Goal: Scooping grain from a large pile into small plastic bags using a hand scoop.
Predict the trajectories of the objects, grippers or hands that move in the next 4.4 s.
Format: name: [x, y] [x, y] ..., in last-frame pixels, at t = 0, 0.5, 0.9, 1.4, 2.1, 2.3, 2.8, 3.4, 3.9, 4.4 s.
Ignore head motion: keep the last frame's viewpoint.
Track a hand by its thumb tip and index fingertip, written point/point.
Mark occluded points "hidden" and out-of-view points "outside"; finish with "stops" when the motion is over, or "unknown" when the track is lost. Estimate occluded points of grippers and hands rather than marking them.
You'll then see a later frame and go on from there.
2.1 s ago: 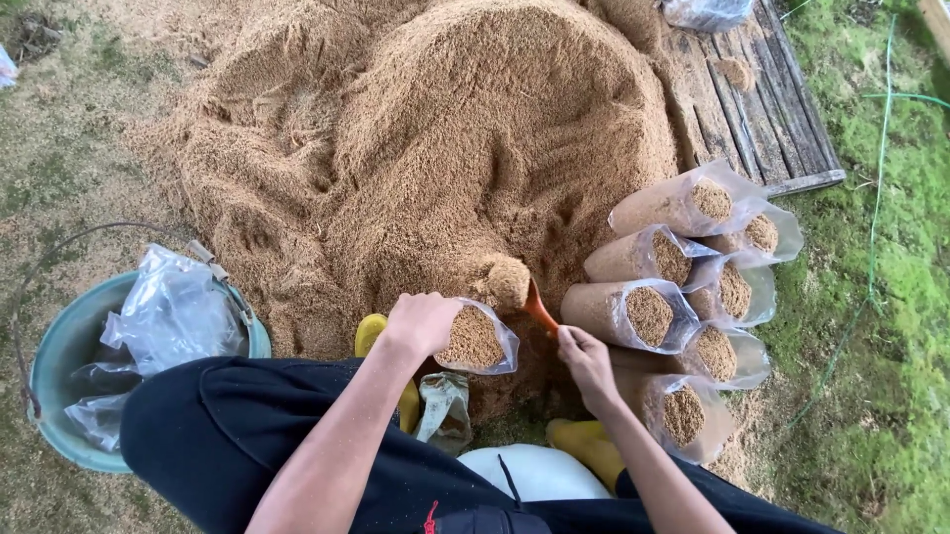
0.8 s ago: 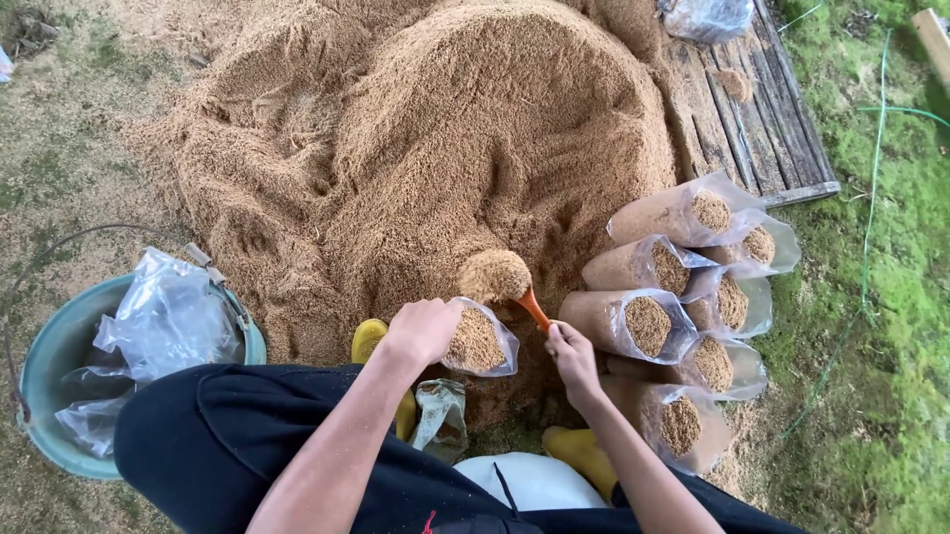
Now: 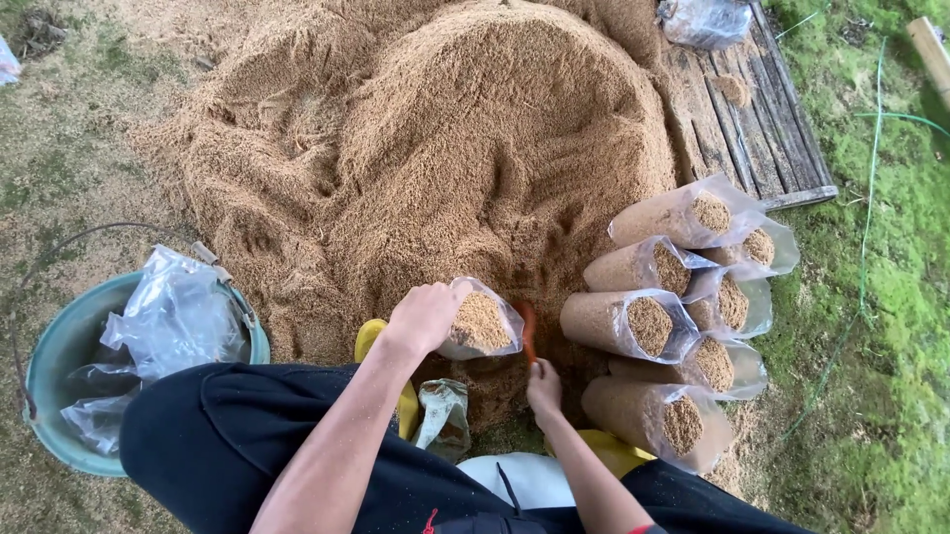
orange plastic scoop: [528, 329] [523, 313] [534, 312] [489, 305] [539, 320] [526, 318] [530, 325] [532, 318] [489, 317] [529, 313]
clear plastic bag of grain: [481, 322] [483, 316] [476, 320] [459, 340] [502, 371] [500, 372] [501, 374] [475, 365] stops
left hand: [440, 308]/[454, 301] [458, 315]/[448, 298] [438, 321]/[442, 307] [432, 338]/[428, 337] [456, 358]/[440, 376] [453, 365]/[439, 369] [451, 363]/[434, 372] [420, 355]/[418, 356] [430, 340]/[448, 312] [441, 340]/[452, 330]
right hand: [535, 366]/[530, 362] [544, 342]/[533, 340] [565, 368]/[553, 368] [501, 351]/[498, 353] [552, 363]/[554, 386] [548, 370]/[546, 385] [553, 377]/[543, 395] [552, 352]/[540, 367] [498, 338]/[491, 336] [557, 339]/[542, 344]

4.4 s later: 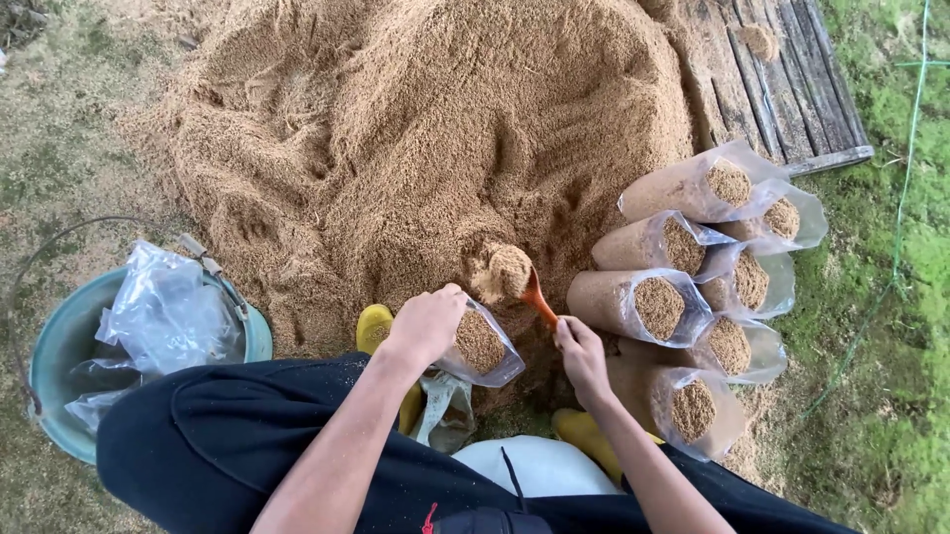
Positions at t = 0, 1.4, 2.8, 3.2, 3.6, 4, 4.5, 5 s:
orange plastic scoop: [533, 294] [524, 292] [495, 292] [499, 295] [520, 282] [527, 293] [498, 289] [531, 310]
clear plastic bag of grain: [479, 344] [478, 324] [472, 345] [478, 342] [476, 354] stops
left hand: [444, 323]/[454, 312] [438, 312]/[457, 278] [422, 336]/[413, 334] [424, 336]/[417, 335] [420, 351]/[419, 350] [415, 340]/[414, 344] [406, 319]/[409, 295] [419, 323]/[408, 318]
right hand: [562, 321]/[546, 326] [552, 318]/[537, 322] [513, 340]/[513, 353] [517, 346]/[518, 360] [545, 319]/[526, 338] [538, 326]/[535, 326] [515, 306]/[512, 306] [567, 335]/[554, 335]

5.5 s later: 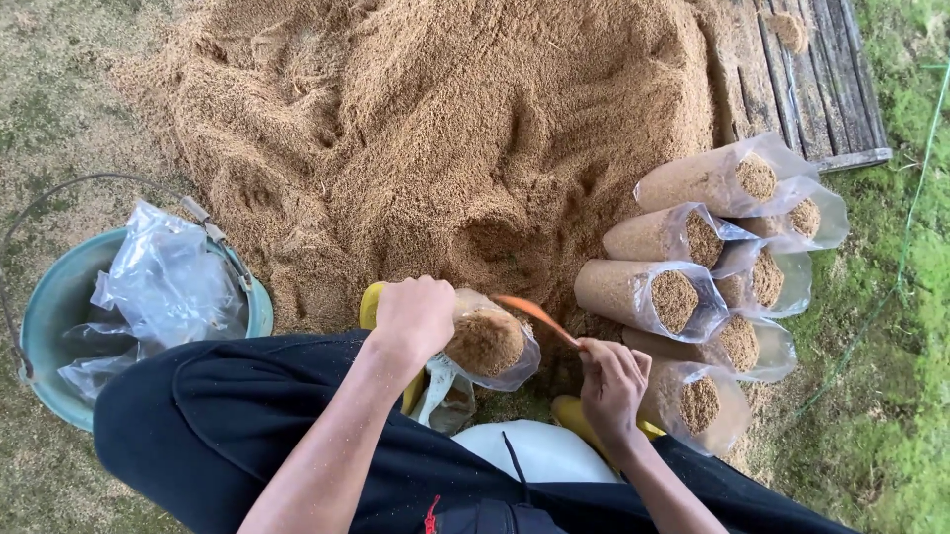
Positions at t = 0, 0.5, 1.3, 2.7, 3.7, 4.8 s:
orange plastic scoop: [536, 314] [507, 273] [547, 295] [509, 271] [537, 243] [549, 300]
left hand: [432, 320]/[427, 318] [460, 328]/[442, 318] [452, 320]/[450, 319] [431, 295]/[432, 292] [436, 301]/[429, 286] [433, 307]/[426, 298]
right hand: [582, 349]/[580, 342] [520, 302]/[516, 299] [582, 328]/[568, 326] [539, 290]/[529, 289] [538, 278]/[536, 271] [575, 345]/[570, 329]

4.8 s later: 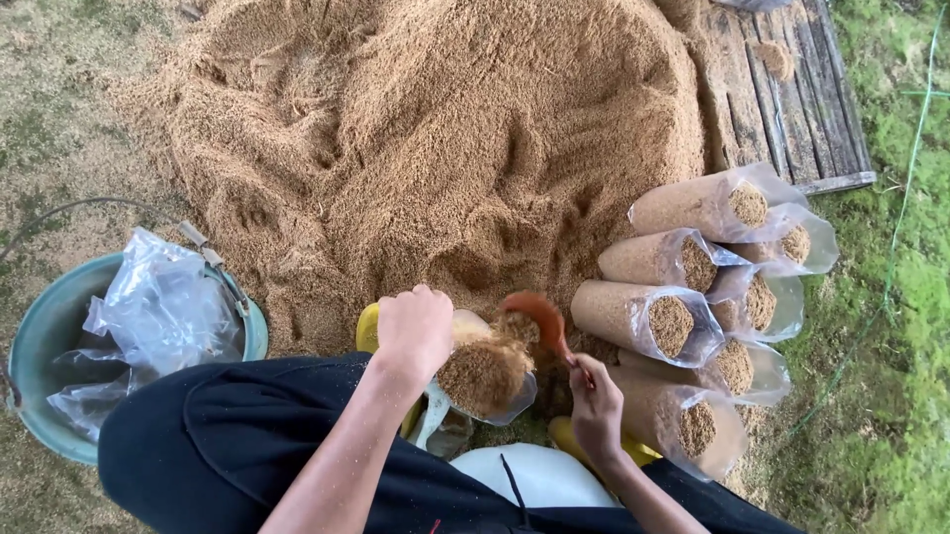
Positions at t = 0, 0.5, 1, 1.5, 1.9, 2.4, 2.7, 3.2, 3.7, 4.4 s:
orange plastic scoop: [546, 326] [487, 282] [545, 312] [551, 339] [497, 343] [538, 333] [558, 325] [567, 332] [662, 350] [695, 344]
clear plastic bag of grain: [484, 372] [482, 371] [481, 367] [481, 374] [469, 372] [508, 376] [518, 370] [542, 380] [626, 384] [636, 386]
left hand: [431, 335]/[423, 325] [437, 331]/[425, 315] [427, 328]/[424, 326] [452, 345]/[412, 359] [422, 375]/[410, 380] [468, 371]/[445, 377] [475, 364]/[458, 375] [500, 378]/[478, 391] [586, 365]/[566, 376] [614, 361]/[587, 373]
right hand: [572, 372]/[568, 357] [503, 306]/[500, 299] [576, 338]/[568, 338] [575, 391]/[576, 380] [517, 387]/[523, 393] [555, 383]/[548, 392] [569, 377]/[566, 391] [586, 382]/[584, 397] [681, 401]/[673, 411] [691, 396]/[688, 400]

